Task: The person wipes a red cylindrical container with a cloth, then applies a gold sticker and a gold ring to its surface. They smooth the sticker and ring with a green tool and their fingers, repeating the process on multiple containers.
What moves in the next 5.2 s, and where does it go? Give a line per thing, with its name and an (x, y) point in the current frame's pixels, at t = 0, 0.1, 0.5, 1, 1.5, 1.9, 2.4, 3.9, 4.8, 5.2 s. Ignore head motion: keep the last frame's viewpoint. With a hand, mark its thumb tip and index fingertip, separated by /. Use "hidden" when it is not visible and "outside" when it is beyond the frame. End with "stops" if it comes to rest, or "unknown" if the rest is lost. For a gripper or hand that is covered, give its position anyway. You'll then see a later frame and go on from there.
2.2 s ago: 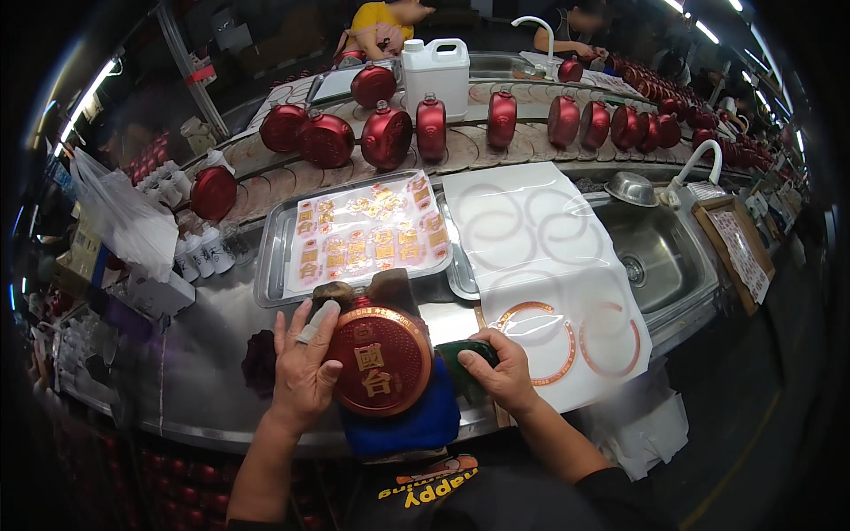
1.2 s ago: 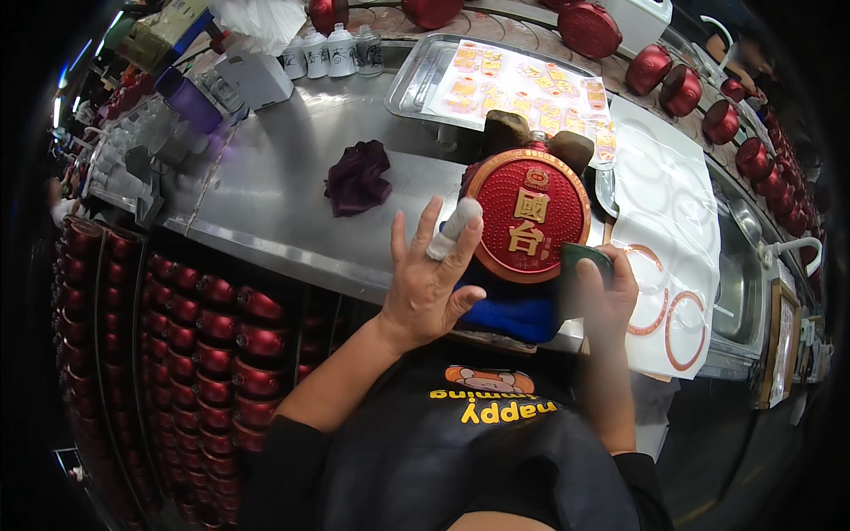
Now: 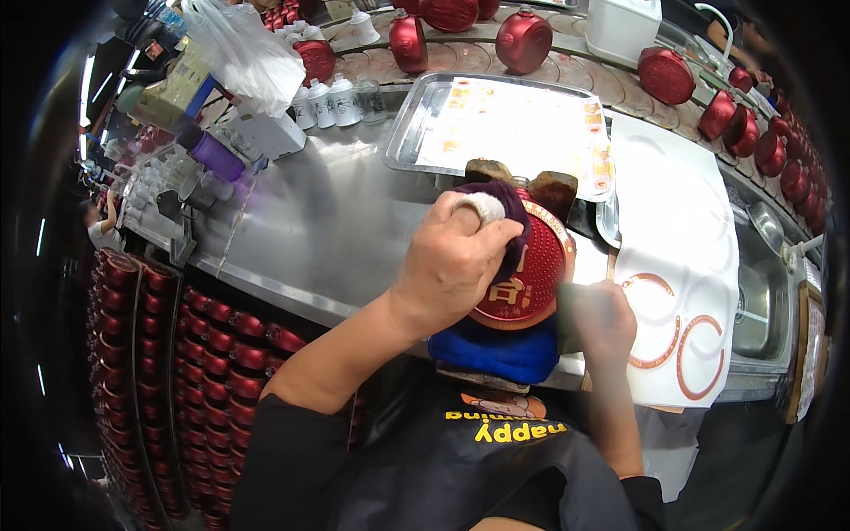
round red bottle: (518, 262) (518, 262) (518, 262) (518, 262) (518, 262) (518, 262) (518, 262) (352, 369) (287, 472) hidden
purple cloth: (505, 223) (513, 213) (500, 241) (481, 273) (512, 200) (484, 299) (550, 236) (380, 223) stops
green scraper: (574, 313) (578, 312) (576, 309) (579, 300) (573, 313) (576, 310) (608, 317) hidden hidden hidden
left hand: (509, 245)/(521, 229) (517, 248)/(531, 233) (501, 269)/(517, 254) (493, 326)/(511, 307) (492, 222)/(515, 208) (486, 345)/(511, 333) (556, 234)/(568, 230) (296, 355)/(295, 339) (270, 470)/(270, 479) (284, 362)/(260, 344)
right hand: (574, 299)/(583, 293) (574, 298)/(582, 293) (574, 295)/(580, 291) (575, 292)/(577, 289) (578, 298)/(582, 295) (573, 299)/(581, 291) (613, 303)/(616, 300) unknown

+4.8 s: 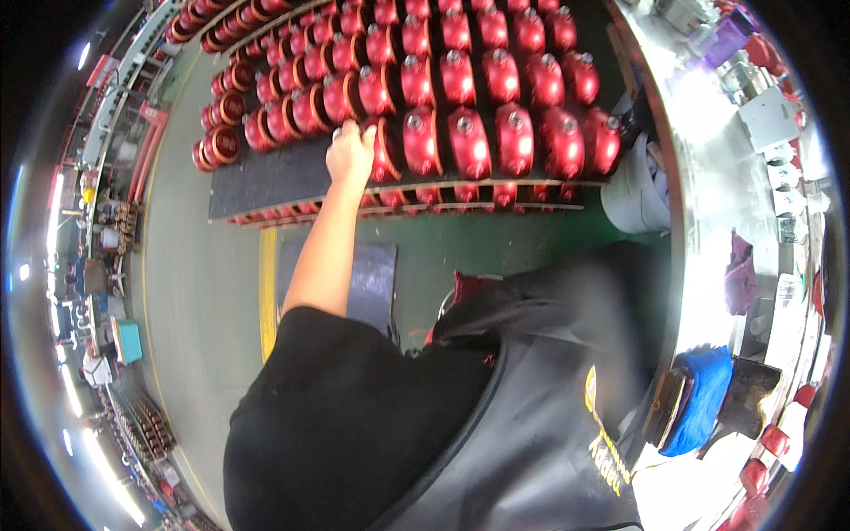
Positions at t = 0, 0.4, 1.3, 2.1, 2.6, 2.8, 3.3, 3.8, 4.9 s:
round red bottle: hidden (754, 492) (725, 403) (734, 411) stops
gold character sticker: hidden hidden hidden (739, 447) (761, 473) (755, 469) (705, 485) (753, 443) (745, 417)
left hand: (373, 129)/(355, 131) (667, 197)/(680, 163) (697, 427)/(752, 418) (717, 414)/(764, 376) (754, 469)/(759, 463) (752, 459)/(759, 453) (740, 397)/(749, 365) (755, 395)/(760, 361) (710, 410)/(763, 371)

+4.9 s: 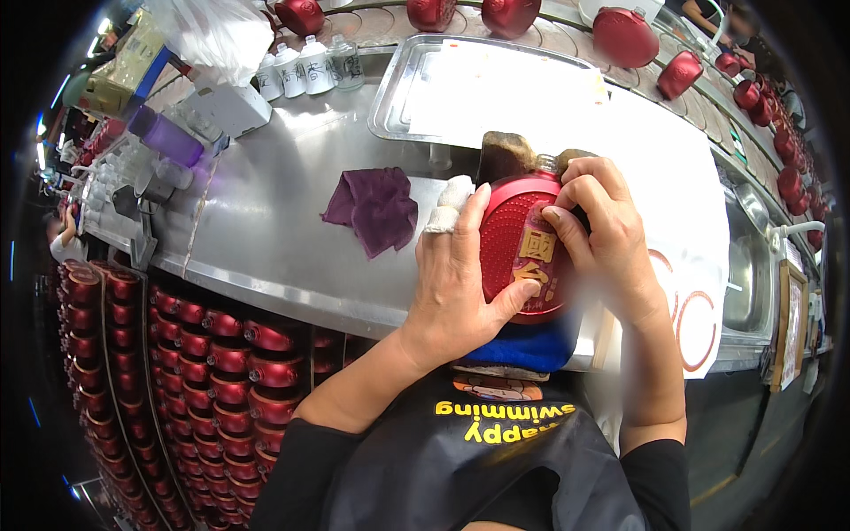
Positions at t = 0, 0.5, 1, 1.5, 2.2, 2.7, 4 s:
green scraper: hidden hidden hidden hidden (550, 323) (521, 238) (593, 218)
left hand: (526, 288)/(480, 188) (541, 207)/(506, 173) (527, 232)/(491, 169) (526, 275)/(480, 177) (530, 315)/(546, 238) (516, 327)/(460, 226) (547, 230)/(507, 172)
right hand: (553, 208)/(568, 201) (576, 235)/(585, 204) (578, 254)/(598, 207) (547, 282)/(597, 211) (558, 325)/(563, 320) (538, 238)/(530, 236) (585, 220)/(586, 215)

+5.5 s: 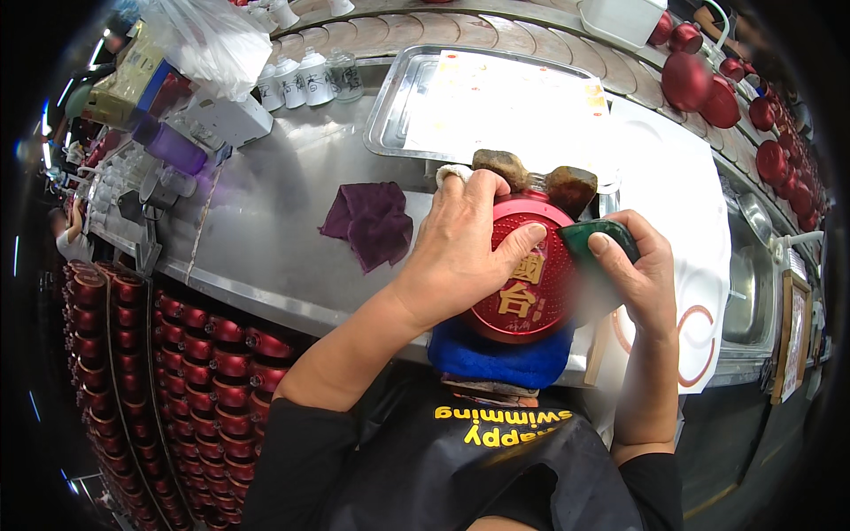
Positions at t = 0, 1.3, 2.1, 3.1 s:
round red bottle: (521, 268) (516, 270) (520, 265) (490, 253)
green scraper: (595, 244) (523, 249) (532, 244) (660, 412)
left hand: (537, 236)/(499, 192) (477, 206)/(478, 170) (504, 334)/(444, 249) (473, 321)/(408, 238)
right hand: (594, 237)/(593, 236) (546, 265)/(538, 253) (503, 240)/(515, 230) (693, 381)/(682, 384)

